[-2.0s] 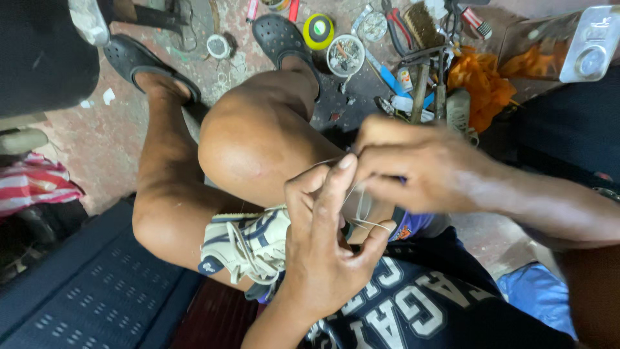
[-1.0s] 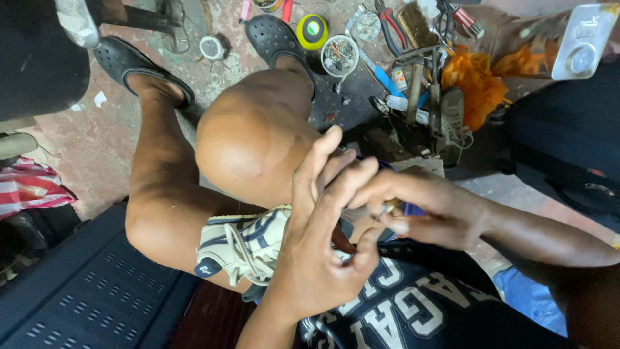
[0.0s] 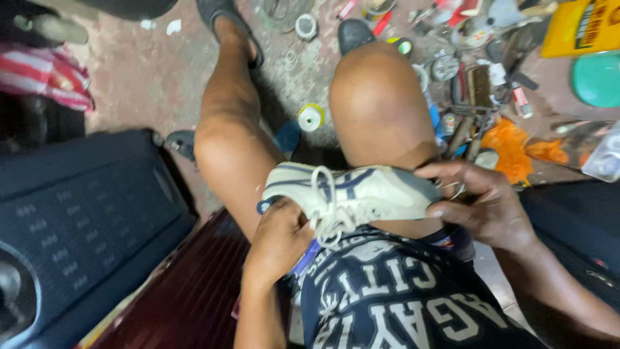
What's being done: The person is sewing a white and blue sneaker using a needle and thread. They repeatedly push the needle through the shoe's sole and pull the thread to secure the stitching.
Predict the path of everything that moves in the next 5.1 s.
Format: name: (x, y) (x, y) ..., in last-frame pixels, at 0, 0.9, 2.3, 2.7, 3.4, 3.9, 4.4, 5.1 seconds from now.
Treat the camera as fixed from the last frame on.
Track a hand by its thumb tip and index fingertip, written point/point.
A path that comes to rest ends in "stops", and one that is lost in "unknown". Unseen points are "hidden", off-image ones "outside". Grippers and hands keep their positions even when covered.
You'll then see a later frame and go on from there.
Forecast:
white and blue sneaker: (349, 197) (344, 196) (377, 189) (376, 190) (352, 193) (340, 199) (323, 203) (334, 192)
wooden-handled stitching awl: (453, 189) (443, 189) (483, 186) (481, 187) (448, 200) (439, 202) (432, 201) (424, 200)
white sewing thread: (451, 192) (240, 215) (269, 212) (237, 210) (247, 203) (230, 214) (442, 201) (396, 213)
left hand: (309, 219)/(311, 212) (196, 223)/(194, 228) (241, 213)/(240, 207) (336, 208)/(334, 199) (304, 208)/(309, 202) (287, 208)/(290, 209) (283, 216)/(282, 195) (295, 221)/(287, 211)
right hand: (425, 216)/(421, 176) (415, 208)/(413, 178) (461, 202)/(463, 178) (455, 206)/(460, 180) (421, 222)/(422, 186) (411, 227)/(405, 191) (454, 243)/(429, 172) (397, 236)/(391, 188)

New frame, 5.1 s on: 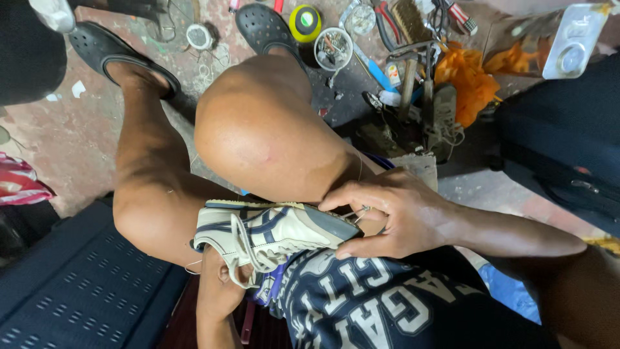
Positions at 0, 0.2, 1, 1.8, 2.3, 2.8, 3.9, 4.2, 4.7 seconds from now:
white and blue sneaker: (274, 233) (276, 236) (280, 239) (266, 251) (287, 239) (255, 294) (221, 320) (221, 324) (204, 317)
wooden-handled stitching awl: (364, 209) (360, 214) (390, 208) (367, 188) (361, 199) (353, 215) hidden hidden (266, 336)
white sewing thread: (356, 215) (195, 275) (361, 224) (202, 291) (242, 282) (170, 326) (312, 217) (283, 207) (283, 207)
left hand: (258, 262)/(252, 250) (257, 261)/(251, 259) (324, 270)/(296, 232) (383, 262)/(345, 227) (225, 274)/(241, 261) (291, 294)/(292, 268) outside/(224, 332) outside/(227, 339) outside/(228, 330)
right hand: (347, 257)/(328, 208) (342, 253)/(325, 212) (374, 224)/(378, 218) (349, 200)/(362, 215) (338, 220)/(368, 216) (343, 234)/(342, 253) (363, 209)/(344, 197) (302, 325)/(273, 329) (308, 327)/(266, 338)

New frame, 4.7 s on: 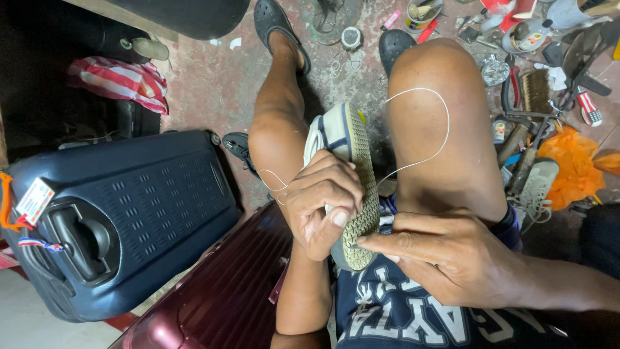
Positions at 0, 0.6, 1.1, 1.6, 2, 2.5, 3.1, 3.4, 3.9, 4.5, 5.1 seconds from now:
white and blue sneaker: (345, 184) (345, 166) (344, 159) (339, 160) (339, 160) (343, 156) (356, 146) (356, 146) (362, 171) (337, 196) (343, 201)
wooden-handled stitching awl: (362, 242) hidden hidden hidden hidden hidden (444, 190) (454, 185) (461, 178) hidden hidden
left hand: (350, 211)/(348, 211) (351, 196)/(347, 195) (348, 210)/(342, 204) (361, 201)/(350, 201) (356, 189)/(349, 193) (376, 186)/(362, 191) (435, 182)/(418, 182) (431, 175)/(416, 166) (361, 192)/(343, 166) (373, 249)/(390, 248) (406, 227)/(416, 230)
right hand: (400, 256)/(368, 239) (402, 258)/(376, 220) (408, 263)/(384, 230) (419, 270)/(389, 227) (408, 249)/(387, 213) (422, 254)/(393, 214) (449, 231)/(426, 208) (469, 218)/(440, 195) (487, 202)/(451, 187) (480, 217)/(438, 200) (492, 226)/(451, 200)

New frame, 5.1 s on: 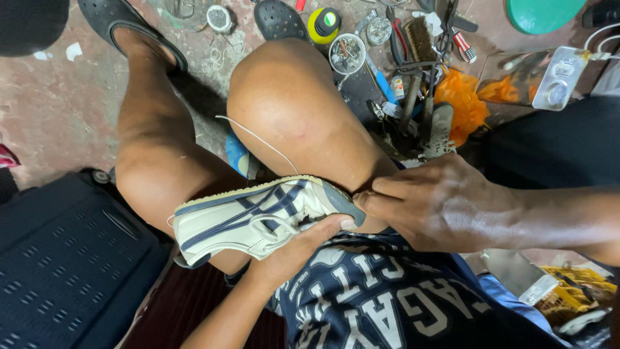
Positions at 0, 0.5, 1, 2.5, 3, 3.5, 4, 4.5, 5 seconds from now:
white and blue sneaker: (266, 215) (274, 212) (263, 201) (319, 179) (307, 191) (298, 200) (313, 201) (302, 204) (300, 206)
wooden-handled stitching awl: hidden (357, 198) hidden (433, 132) (433, 132) (433, 132) (405, 168) (383, 166) hidden
white sewing thread: (262, 141) (262, 141) (262, 141) (262, 141) (323, 112) (294, 127) (268, 151) (264, 146) (260, 141)
left hand: (336, 223)/(348, 218) (319, 238)/(340, 234) (200, 285)/(246, 214) (289, 216)/(287, 209) (291, 229)/(294, 228) (300, 222)/(300, 208) (302, 229)/(307, 213) (301, 237)/(309, 219) (301, 234)/(311, 212)
right hand: (407, 216)/(364, 200) (386, 205)/(365, 200) (379, 191)/(347, 174) (325, 236)/(327, 219) (321, 255)/(328, 238) (370, 271)/(362, 225) (421, 172)/(399, 167) (423, 179)/(395, 169) (418, 199)/(381, 173)

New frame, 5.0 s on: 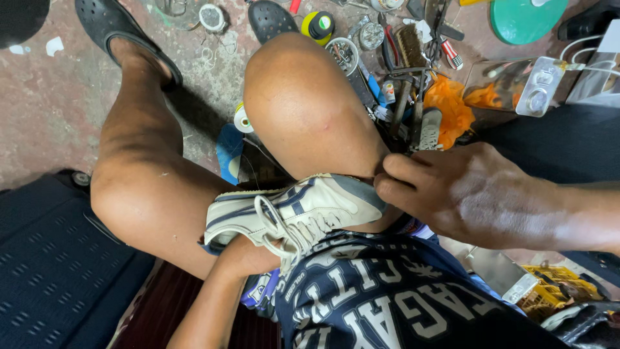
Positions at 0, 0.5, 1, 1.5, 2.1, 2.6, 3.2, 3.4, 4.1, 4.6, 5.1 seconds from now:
white and blue sneaker: (295, 213) (293, 210) (294, 206) (285, 221) (309, 214) (294, 210) (304, 234) (305, 238) (311, 242) (307, 201) (303, 207)
wooden-handled stitching awl: hidden hidden hidden hidden hidden hidden (399, 221) (384, 228) (388, 217) (451, 177) (461, 183)
white sewing thread: (260, 150) hidden hidden hidden (395, 174) (376, 200) (340, 251) (331, 263) (363, 262) (427, 218) (427, 225)
left hand: (298, 243)/(307, 220) (297, 237)/(308, 212) (284, 235)/(291, 219) (270, 248)/(273, 231) (254, 250)/(251, 217) (385, 185)/(382, 179) (277, 270)/(267, 246) (269, 279)/(261, 259) (286, 281)/(289, 268) (370, 227)/(384, 196) (424, 236)/(419, 167)
right hand: (418, 208)/(382, 182) (414, 206)/(378, 180) (410, 188)/(389, 175) (389, 199)/(418, 171) (418, 183)/(458, 155) (401, 199)/(415, 172) (369, 232)/(339, 208) (350, 239)/(335, 228) (371, 244)/(374, 240) (451, 207)/(437, 219) (426, 212)/(422, 211)

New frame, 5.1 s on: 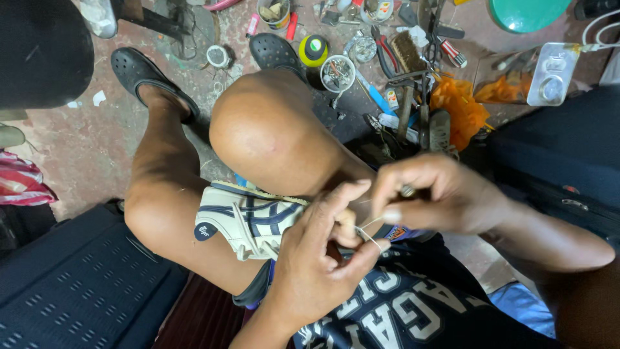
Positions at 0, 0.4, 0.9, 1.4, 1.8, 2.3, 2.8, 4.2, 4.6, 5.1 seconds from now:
white and blue sneaker: (266, 223) (268, 219) (275, 211) (263, 224) (287, 213) (287, 219) (289, 218) (291, 225) stops
wooden-handled stitching awl: (407, 191) (401, 178) (409, 184) (417, 190) (424, 195) (384, 212) (386, 210) (387, 204) stops
white sewing thread: (368, 233) (373, 187) (443, 175) (356, 218) (377, 211) (375, 206) (203, 253) (249, 253) (184, 265) (190, 262)
left hand: (380, 243)/(360, 180) (395, 246)/(361, 163) (402, 241)/(385, 160) (389, 236)/(361, 154) (285, 253)/(284, 230) (270, 245)/(277, 236) (131, 272)/(130, 288) (232, 258)/(232, 256) (147, 276)/(147, 275) (267, 248)/(267, 243)
right hand: (386, 221)/(384, 220) (392, 164)/(391, 158) (474, 196)/(456, 153) (399, 224)/(369, 194) (439, 209)/(396, 177) (359, 252)/(347, 206) (362, 235)/(355, 201) (371, 238)/(355, 200) (378, 233)/(364, 194) (378, 237)/(362, 198)

